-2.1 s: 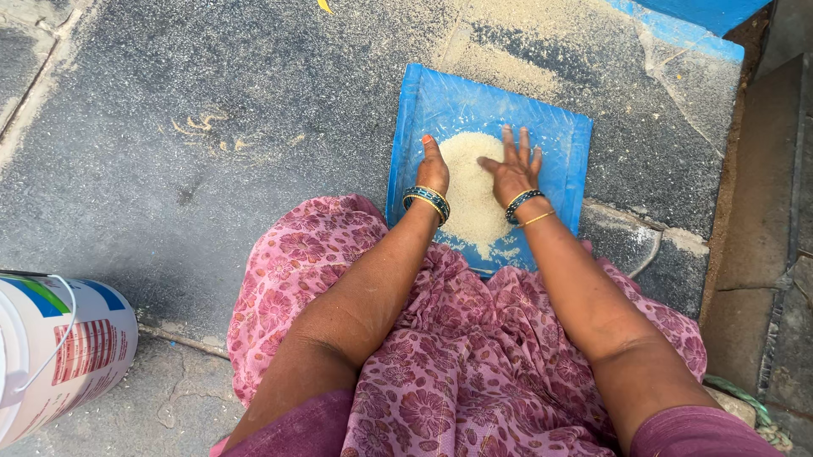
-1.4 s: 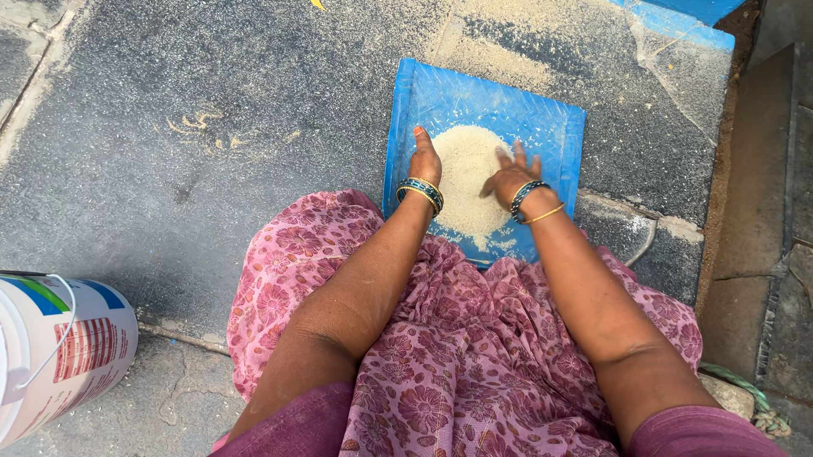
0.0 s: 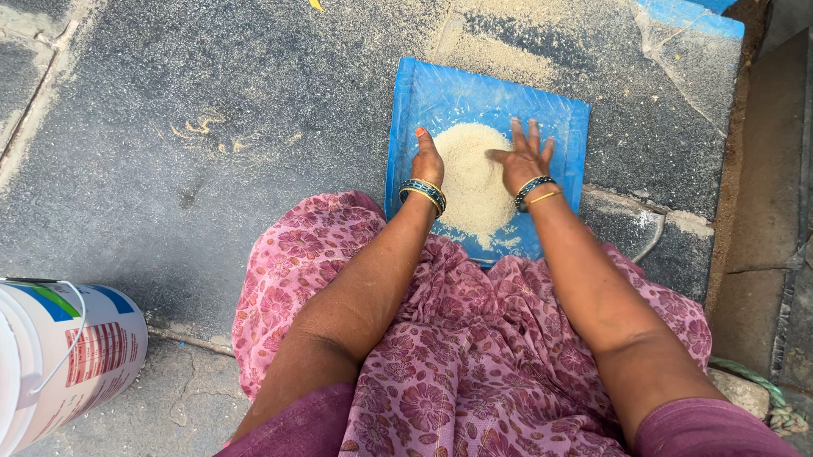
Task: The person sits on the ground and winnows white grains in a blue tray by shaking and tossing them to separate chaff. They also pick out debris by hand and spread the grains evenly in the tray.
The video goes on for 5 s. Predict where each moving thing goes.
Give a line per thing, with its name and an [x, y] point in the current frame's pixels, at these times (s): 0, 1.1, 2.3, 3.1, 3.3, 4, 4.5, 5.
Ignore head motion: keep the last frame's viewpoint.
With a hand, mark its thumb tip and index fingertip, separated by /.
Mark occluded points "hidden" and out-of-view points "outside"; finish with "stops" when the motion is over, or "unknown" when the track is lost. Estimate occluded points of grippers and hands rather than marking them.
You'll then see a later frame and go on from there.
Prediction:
right hand: [522, 169]/[485, 152] [509, 179]/[471, 158] [508, 187]/[478, 189] [505, 182]/[480, 181] [502, 171]/[475, 164] [498, 172]/[470, 160] [498, 176]/[473, 173] [498, 181]/[473, 179]

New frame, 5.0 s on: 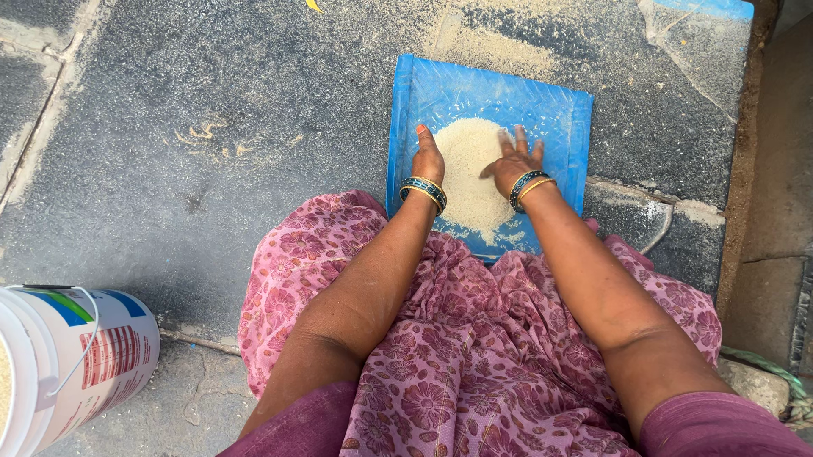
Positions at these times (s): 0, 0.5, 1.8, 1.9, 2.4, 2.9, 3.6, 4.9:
right hand: [505, 176]/[480, 175] [500, 183]/[461, 176] [486, 188]/[479, 180] [506, 175]/[486, 170] [495, 182]/[490, 173] [489, 175]/[454, 161] [504, 157]/[482, 149] [488, 170]/[455, 159]

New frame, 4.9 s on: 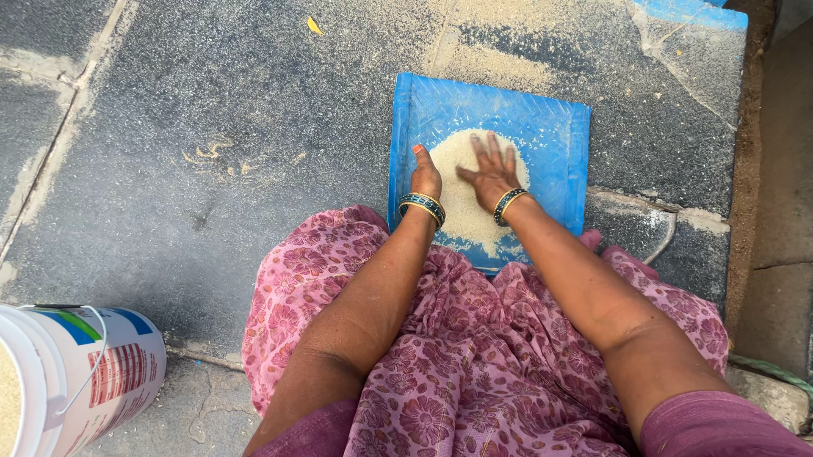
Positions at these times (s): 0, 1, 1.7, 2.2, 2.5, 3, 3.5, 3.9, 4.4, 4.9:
blue winnowing tray: [489, 171] [482, 166] [522, 154] [542, 250] [549, 265] [535, 207] [552, 115] [628, 18] [545, 78] [524, 101]
pile of white grains: [475, 184] [465, 173] [489, 148] [505, 222] [514, 240] [512, 207] [533, 118] [592, 29] [520, 90] [497, 120]
left hand: [417, 144]/[428, 169] [388, 154]/[380, 171] [354, 142]/[349, 134] [378, 240]/[361, 196] [407, 280]/[387, 231] [407, 232]/[414, 217] [412, 143]/[411, 163] [426, 47]/[422, 77] [402, 82]/[395, 117] [391, 82]/[384, 110]
right hand: [488, 180]/[455, 171] [558, 186]/[564, 185] [646, 167]/[628, 158] [659, 237]/[644, 211] [652, 233]/[637, 218] [643, 212]/[639, 191] [649, 172]/[642, 167] [743, 100]/[718, 107] [643, 132]/[632, 146] [614, 131]/[605, 149]

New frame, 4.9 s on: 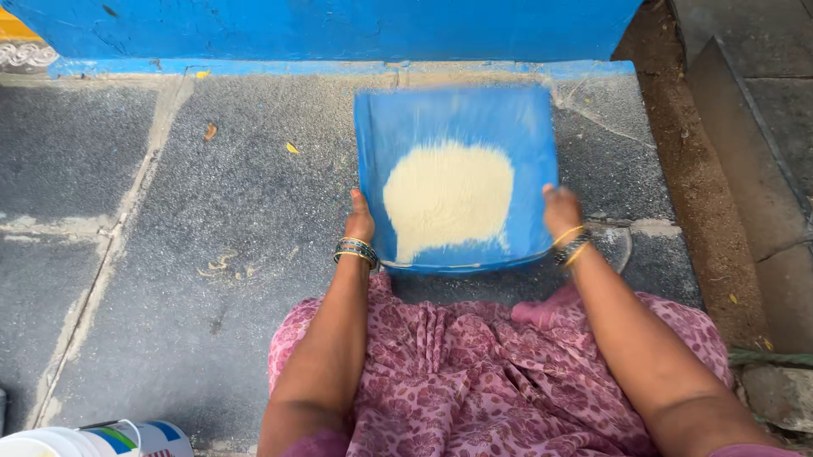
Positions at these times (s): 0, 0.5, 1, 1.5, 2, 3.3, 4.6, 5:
blue winnowing tray: [459, 178] [457, 182] [457, 181] [458, 197] [462, 199] [461, 196] [461, 163] [466, 154]
pile of white grains: [447, 197] [446, 194] [447, 199] [452, 211] [457, 216] [464, 204] [466, 165] [471, 161]
left hand: [354, 188]/[360, 210] [358, 185]/[364, 210] [359, 187]/[369, 216] [357, 195]/[365, 217] [363, 190]/[371, 215] [367, 199]/[374, 223] [359, 196]/[375, 219] [355, 190]/[369, 203]
right hand: [545, 183]/[548, 199] [541, 182]/[544, 198] [537, 180]/[542, 197] [533, 193]/[540, 208] [536, 195]/[541, 210] [545, 201]/[543, 213] [554, 185]/[554, 197] [565, 180]/[565, 193]

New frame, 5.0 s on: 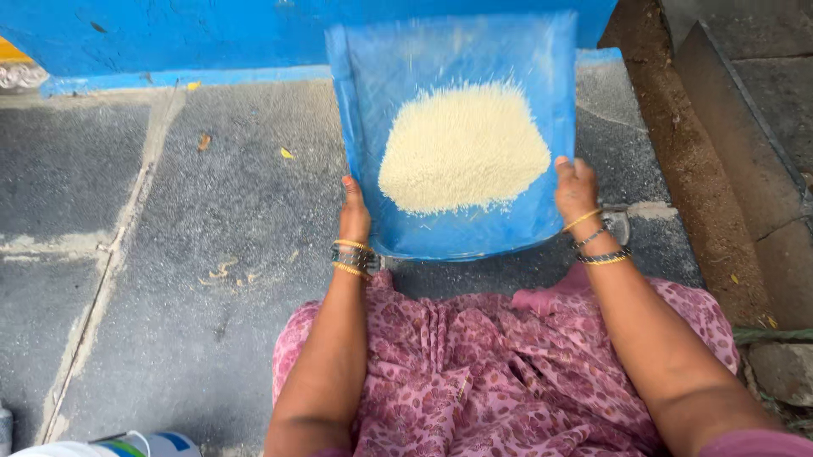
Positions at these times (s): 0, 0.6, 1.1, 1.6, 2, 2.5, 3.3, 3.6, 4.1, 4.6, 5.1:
blue winnowing tray: [457, 140] [451, 132] [450, 149] [449, 173] [442, 189] [443, 197] [442, 207] [446, 213] [444, 212] [446, 210] [450, 202]
pile of white grains: [462, 147] [450, 146] [449, 176] [444, 197] [441, 211] [442, 218] [438, 226] [442, 231] [440, 235] [443, 234] [445, 230]
left hand: [347, 182]/[362, 195] [343, 180]/[359, 200] [352, 194]/[358, 218] [360, 193]/[368, 211] [361, 201]/[362, 216] [358, 204]/[365, 226] [362, 208]/[360, 230] [371, 226]/[357, 240] [365, 239]/[351, 246] stops
right hand: [557, 161]/[558, 174] [546, 160]/[548, 172] [539, 170]/[532, 169] [525, 189]/[526, 189] [516, 198]/[518, 200] [515, 199]/[522, 202] [515, 211]/[532, 212] [523, 218]/[540, 214] [528, 224]/[543, 217] [533, 224]/[546, 217] [535, 219]/[550, 211]

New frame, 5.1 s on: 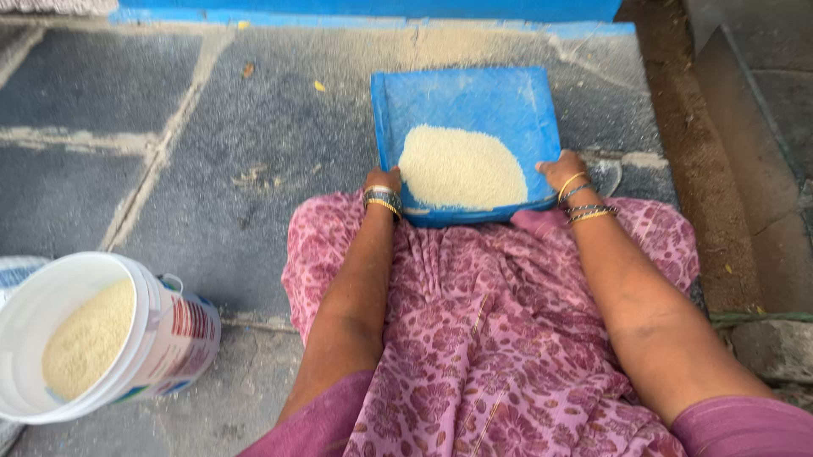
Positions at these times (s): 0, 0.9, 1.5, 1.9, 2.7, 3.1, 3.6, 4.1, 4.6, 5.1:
blue winnowing tray: [467, 145] [467, 137] [461, 138] [459, 126] [469, 96] [459, 134] [454, 120] [459, 89] [466, 62] [469, 63]
pile of white grains: [460, 169] [460, 161] [456, 161] [455, 149] [470, 100] [456, 141] [454, 125] [460, 92] [465, 73] [466, 76]
left hand: [396, 170]/[380, 173] [396, 162]/[382, 167] [392, 163]/[379, 167] [392, 147]/[377, 156] [383, 111]/[386, 132] [387, 119]/[387, 147] [381, 115]/[380, 140] [374, 107]/[382, 124] [375, 99]/[379, 120] [371, 99]/[374, 116]
right hand: [537, 166]/[551, 163] [539, 160]/[554, 157] [535, 158]/[548, 155] [534, 139]/[540, 141] [537, 123]/[543, 125] [514, 139]/[523, 143] [510, 135]/[520, 137] [525, 121]/[536, 120] [530, 108]/[541, 111] [534, 115]/[543, 116]

